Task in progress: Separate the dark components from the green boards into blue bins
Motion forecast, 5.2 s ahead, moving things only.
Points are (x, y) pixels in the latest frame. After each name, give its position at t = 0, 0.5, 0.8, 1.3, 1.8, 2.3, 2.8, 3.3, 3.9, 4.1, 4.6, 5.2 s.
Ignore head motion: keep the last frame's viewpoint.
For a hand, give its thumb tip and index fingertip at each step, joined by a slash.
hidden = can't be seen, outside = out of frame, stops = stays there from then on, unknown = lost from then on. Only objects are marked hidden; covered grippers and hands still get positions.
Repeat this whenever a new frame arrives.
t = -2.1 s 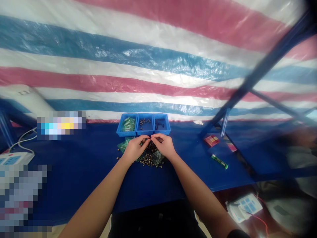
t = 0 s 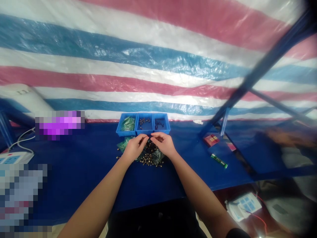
small dark component: (150, 136) (149, 137) (150, 136) (150, 135) (151, 136) (150, 137) (149, 137) (149, 136) (150, 137) (156, 134) (159, 126) hidden
right hand: (152, 139)/(151, 135) (152, 139)/(151, 136) (152, 139)/(151, 135) (153, 139)/(152, 136) (153, 138)/(152, 136) (152, 139)/(151, 136) (152, 139)/(151, 136) (152, 139)/(151, 137) (153, 139)/(152, 138) (158, 135)/(157, 134) (161, 130)/(161, 125) (157, 140)/(152, 137)

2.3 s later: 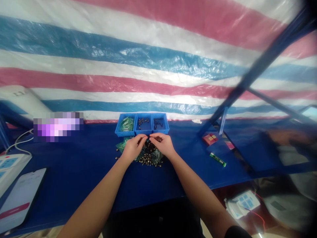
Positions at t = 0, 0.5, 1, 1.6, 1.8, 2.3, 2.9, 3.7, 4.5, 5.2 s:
small dark component: (149, 137) (148, 137) (148, 136) (149, 137) (155, 134) (158, 126) hidden hidden hidden hidden
right hand: (151, 139)/(150, 136) (151, 139)/(150, 136) (151, 140)/(150, 137) (152, 139)/(151, 138) (157, 135)/(156, 134) (160, 130)/(160, 125) (156, 140)/(151, 137) (153, 139)/(152, 135) (151, 139)/(150, 136) (150, 140)/(149, 137)

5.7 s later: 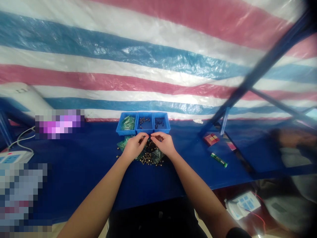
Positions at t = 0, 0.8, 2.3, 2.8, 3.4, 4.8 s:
right hand: (152, 138)/(151, 136) (152, 138)/(151, 136) (154, 137)/(153, 135) (162, 129)/(162, 124) (153, 142)/(150, 140) (152, 138)/(151, 136)

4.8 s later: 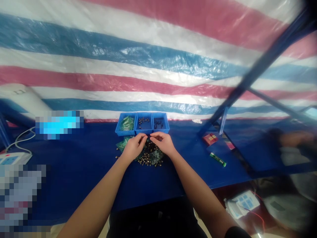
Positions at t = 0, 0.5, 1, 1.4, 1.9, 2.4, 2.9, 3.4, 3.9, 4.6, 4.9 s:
small dark component: (149, 136) (149, 136) (149, 136) (149, 135) (150, 136) (150, 136) (150, 137) (150, 137) (150, 136) (156, 133) hidden
right hand: (151, 139)/(151, 136) (152, 138)/(151, 136) (152, 138)/(151, 136) (152, 138)/(151, 136) (152, 138)/(151, 136) (152, 138)/(151, 136) (152, 139)/(150, 138) (152, 138)/(151, 138) (152, 138)/(152, 137) (157, 133)/(157, 133) (165, 128)/(164, 127)

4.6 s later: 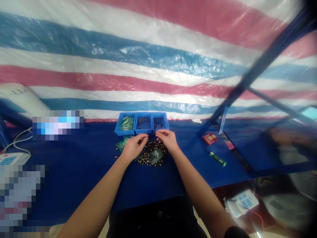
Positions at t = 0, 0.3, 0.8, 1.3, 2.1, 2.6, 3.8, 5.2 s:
small dark component: hidden hidden hidden hidden (156, 139) (150, 136) stops
right hand: (157, 133)/(156, 133) (165, 128)/(164, 126) (155, 138)/(151, 136) (158, 139)/(155, 139) (160, 141)/(154, 139) (154, 139)/(151, 137) stops

